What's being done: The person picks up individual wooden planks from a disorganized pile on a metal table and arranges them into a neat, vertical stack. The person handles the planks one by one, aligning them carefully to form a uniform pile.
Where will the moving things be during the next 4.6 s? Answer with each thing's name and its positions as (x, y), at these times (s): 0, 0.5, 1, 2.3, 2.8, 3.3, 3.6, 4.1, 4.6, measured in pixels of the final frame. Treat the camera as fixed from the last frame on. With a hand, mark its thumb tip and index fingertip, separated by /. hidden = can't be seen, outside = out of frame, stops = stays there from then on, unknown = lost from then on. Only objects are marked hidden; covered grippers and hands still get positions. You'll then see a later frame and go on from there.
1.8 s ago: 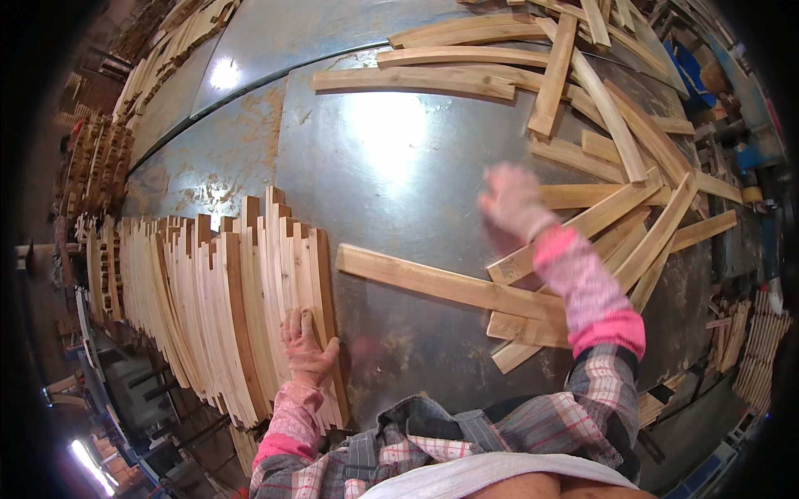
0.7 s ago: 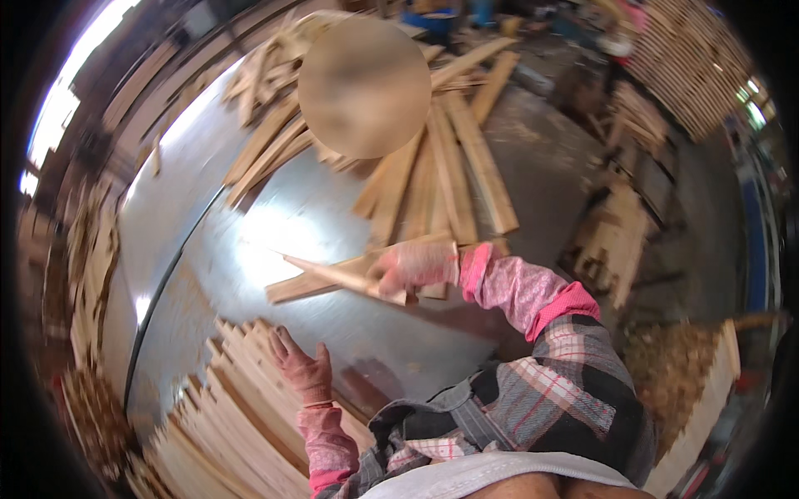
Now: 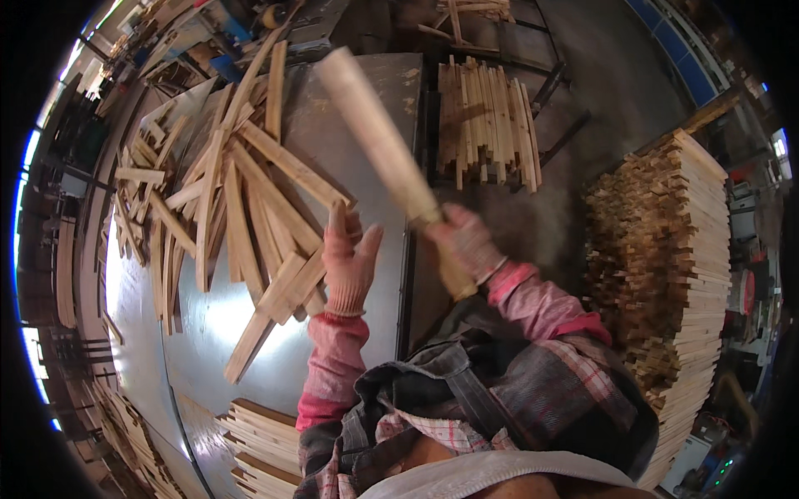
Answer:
wooden plank: (395, 170) (553, 160) hidden hidden hidden hidden hidden hidden hidden
wooden plank: (263, 317) (263, 317) (263, 317) (298, 394) (285, 394) (282, 392) (285, 393) (295, 395) (296, 411)
wooden plank: hidden hidden hidden (206, 314) (245, 306) (201, 390) (212, 365) (284, 379) (292, 407)
wooden plank: hidden hidden hidden (185, 405) (185, 405) (185, 405) (193, 386) (266, 401) (285, 412)
wooden plank: hidden hidden hidden (239, 324) (239, 324) (239, 324) (239, 324) (239, 324) (310, 318)
left hand: (371, 231)/(343, 203) (344, 302)/(327, 299) (339, 371)/(337, 375) (284, 388)/(276, 401) (278, 388)/(271, 400) (287, 388)/(276, 400) (284, 390)/(272, 402) (273, 384)/(269, 402) (300, 403)/(282, 404)
right hand: (428, 226)/(422, 218) (543, 166)/(546, 167) (418, 126)/(414, 117) (253, 306)/(226, 280) (279, 289)/(281, 285) (223, 362)/(213, 357) (240, 354)/(228, 340) (332, 397)/(329, 376) (323, 340)/(306, 311)

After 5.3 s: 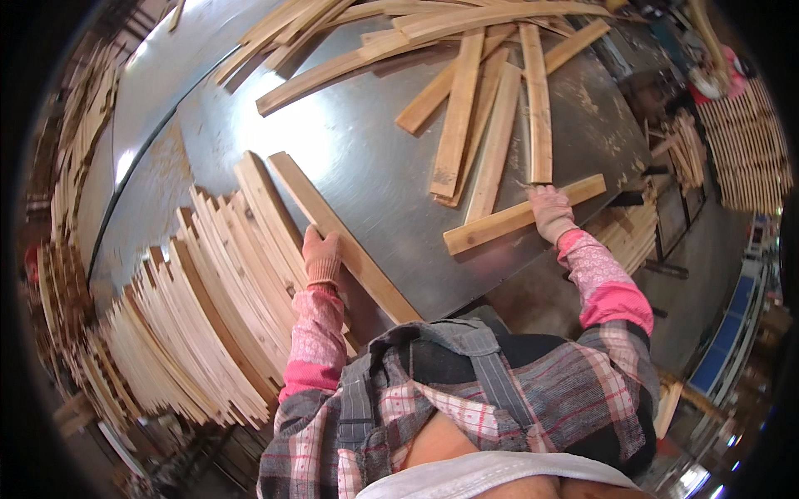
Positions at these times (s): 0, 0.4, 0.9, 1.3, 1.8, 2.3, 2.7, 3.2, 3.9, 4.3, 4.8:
wooden plank: (346, 243) (347, 243) (360, 230) (366, 226) (337, 235) (327, 244) (333, 245) (339, 244) (234, 270) (218, 293) hidden
wooden plank: (524, 215) (398, 206) (359, 230) (361, 227) (341, 232) (334, 241) (337, 241) (346, 239) (241, 267) (224, 290) hidden
wooden plank: (457, 112) (457, 112) (468, 113) (466, 189) (349, 227) (340, 237) (342, 236) (352, 234) (249, 263) (231, 287) hidden
wooden plank: hidden hidden hidden hidden (351, 73) (364, 93) (389, 121) (375, 245) (255, 262) (233, 288) hidden
wooden plank: hidden hidden hidden hidden hidden hidden hidden (404, 82) (403, 74) (387, 166) (386, 203)
left hand: (334, 231)/(321, 221) (346, 229)/(325, 226) (379, 236)/(335, 225) (380, 236)/(338, 223) (370, 234)/(313, 235) (358, 248)/(305, 247) (356, 244)/(305, 244) (386, 249)/(325, 267) (295, 305)/(234, 308) (253, 322)/(226, 321) (334, 239)/(301, 222)
right hand: (539, 201)/(535, 198) (398, 211)/(396, 189) (445, 133)/(479, 113) (507, 240)/(494, 220) (392, 232)/(377, 208) (405, 95)/(404, 76) (379, 120)/(378, 127) (395, 273)/(399, 259) (402, 98)/(371, 73) (402, 192)/(372, 180) (406, 247)/(386, 237)

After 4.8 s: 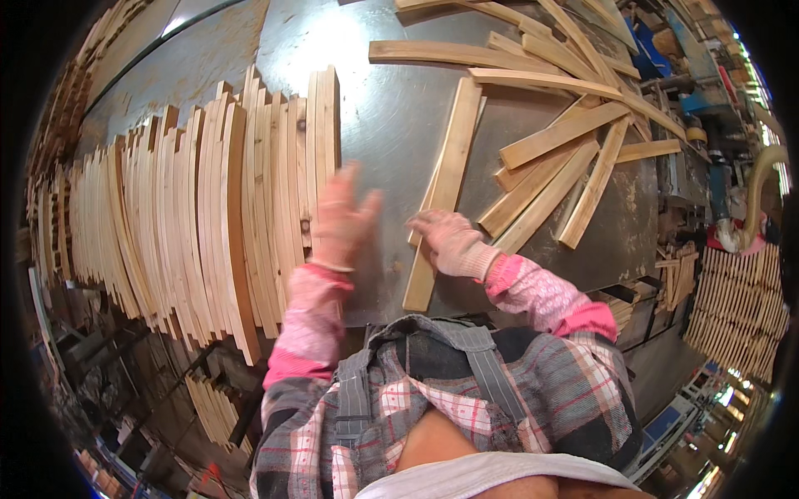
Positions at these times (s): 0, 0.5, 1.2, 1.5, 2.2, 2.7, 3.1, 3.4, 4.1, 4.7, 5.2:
wooden plank: (446, 190) (413, 191) (393, 202) (397, 205) (389, 192) (388, 190) (390, 200) (392, 198) (275, 204) (256, 235) hidden
wooden plank: (426, 206) (436, 168) (428, 200) (428, 200) (401, 188) (397, 187) (399, 197) (401, 197) (283, 207) (265, 240) hidden
wooden plank: (546, 81) (546, 81) (490, 97) (479, 121) (422, 179) (406, 182) (408, 200) (411, 202) (297, 219) (275, 249) hidden
wooden plank: (464, 55) (464, 55) (464, 55) (464, 55) (464, 55) (428, 78) (409, 185) (413, 190) (288, 199) (269, 233) hidden
wooden plank: (564, 133) (564, 133) (564, 133) (564, 133) (564, 133) (564, 133) (564, 133) (564, 133) (538, 173) (511, 200) (435, 176)
left hand: (376, 195)/(352, 161) (428, 204)/(400, 184) (398, 216)/(386, 202) (409, 224)/(365, 211) (412, 210)/(368, 196) (414, 209)/(368, 196) (417, 199)/(358, 193) (421, 211)/(366, 188) (284, 198)/(272, 185) (259, 258)/(225, 235) (408, 217)/(405, 201)
right hand: (433, 238)/(419, 219) (431, 217)/(418, 212) (446, 112)/(449, 108) (477, 121)/(467, 119) (415, 172)/(415, 167) (467, 102)/(457, 73) (415, 195)/(409, 198) (465, 203)/(457, 193) (497, 189)/(529, 182) (446, 246)/(467, 226) (465, 156)/(469, 148)

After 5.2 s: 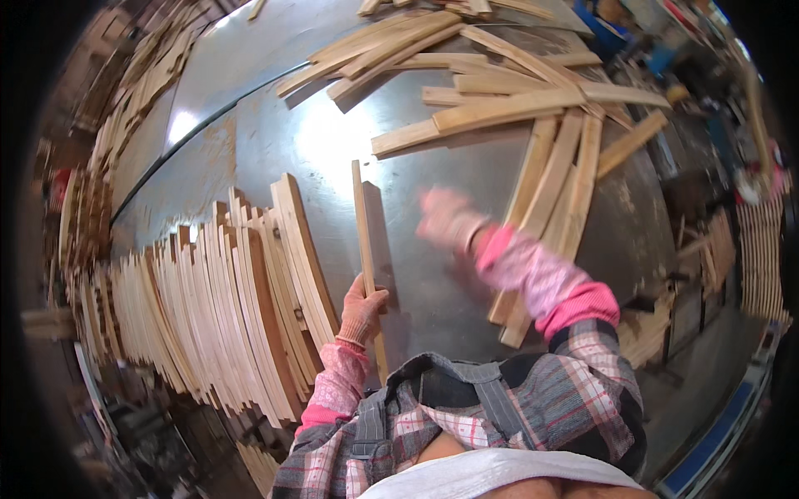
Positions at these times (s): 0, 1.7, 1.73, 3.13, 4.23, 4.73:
wooden plank: (368, 264) (311, 161) (315, 160) (238, 357) hidden hidden
wooden plank: hidden (384, 226) (387, 228) (305, 275) hidden hidden
wooden plank: hidden (410, 119) (412, 125) (314, 288) (356, 246) (346, 250)
wooden plank: hidden hidden hidden (398, 214) (456, 188) (413, 196)
left hand: (387, 291)/(384, 276) (400, 235)/(370, 228) (398, 234)/(367, 226) (320, 294)/(298, 286) (325, 296)/(301, 274) (360, 243)/(356, 241)
right hand: (425, 223)/(431, 213) (417, 147)/(422, 137) (419, 157)/(421, 144) (355, 349)/(343, 315) (415, 221)/(434, 221) (407, 266)/(412, 256)

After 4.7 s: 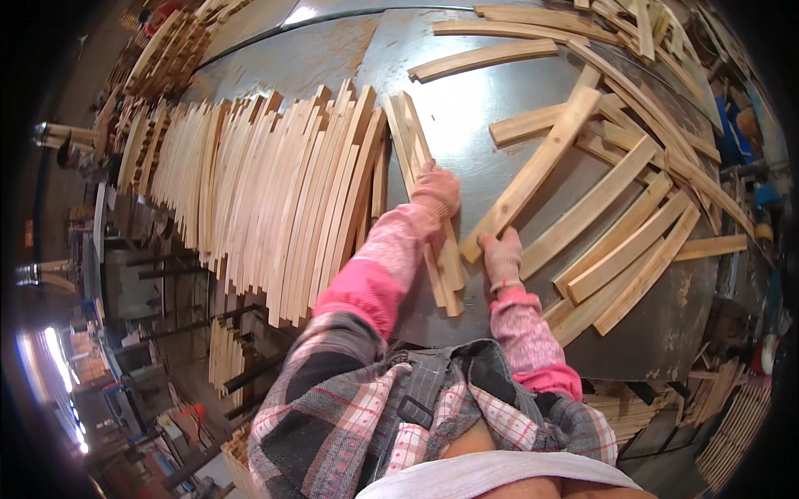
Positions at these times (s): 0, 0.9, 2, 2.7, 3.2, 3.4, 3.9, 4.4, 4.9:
wooden plank: (431, 193) (400, 166) hidden hidden hidden hidden hidden hidden hidden
wooden plank: (531, 175) (398, 138) hidden hidden hidden hidden hidden hidden hidden
wooden plank: (484, 57) (483, 43) (705, 305) (576, 431) (582, 432) (579, 443) hidden hidden hidden
wooden plank: hidden hidden (520, 104) (486, 183) (463, 209) (472, 239) (494, 287) (494, 257) (417, 229)
wooden plank: hidden hidden (547, 205) (547, 205) (547, 205) (544, 184) (530, 211) (506, 269) (422, 229)
left hand: (449, 193)/(444, 190) (405, 213)/(402, 188) (470, 138)/(457, 101) (483, 193)/(475, 185) (484, 215)/(486, 224) (504, 233)/(502, 231) (510, 282)/(501, 282) (456, 353)/(447, 318) (414, 317)/(400, 306)
right hand: (481, 237)/(489, 230) (496, 63)/(492, 50) (714, 303)/(709, 262) (588, 431)/(582, 433) (602, 436)/(596, 438) (608, 440)/(606, 443) (622, 382)/(626, 372) (463, 311)/(481, 304) (409, 254)/(425, 253)

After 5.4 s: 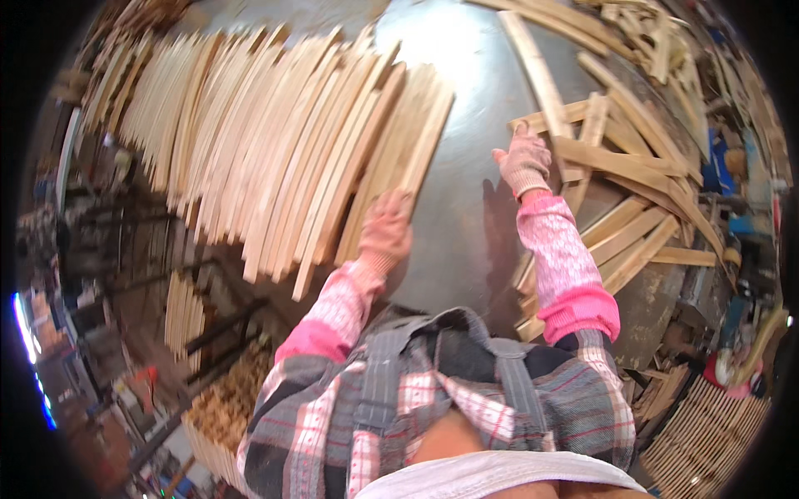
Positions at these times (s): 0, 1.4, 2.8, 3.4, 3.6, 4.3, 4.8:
wooden plank: (409, 168) (417, 147) hidden hidden hidden hidden hidden
wooden plank: (418, 171) (426, 153) hidden hidden hidden hidden hidden
wooden plank: (549, 120) (552, 110) (560, 167) (542, 204) (488, 203) (418, 181) (426, 182)
wooden plank: (539, 77) (603, 48) (584, 194) (560, 208) (503, 208) (433, 189) (441, 188)
wooden plank: hidden hidden (554, 201) (543, 219) (493, 211) (423, 191) (431, 191)
wooden plank: hidden hidden (568, 202) (568, 202) (568, 202) (568, 202) (509, 175)
left hand: (409, 226)/(411, 195) (563, 135)/(533, 97) (542, 208)/(547, 201) (520, 243)/(524, 241) (473, 247)/(480, 242) (437, 200)/(421, 160) (445, 200)/(436, 165)
right hand: (493, 159)/(515, 134) (605, 77)/(610, 72) (544, 256)/(574, 248) (525, 242)/(536, 242) (478, 242)/(487, 237) (433, 230)/(448, 215) (540, 228)/(560, 206)

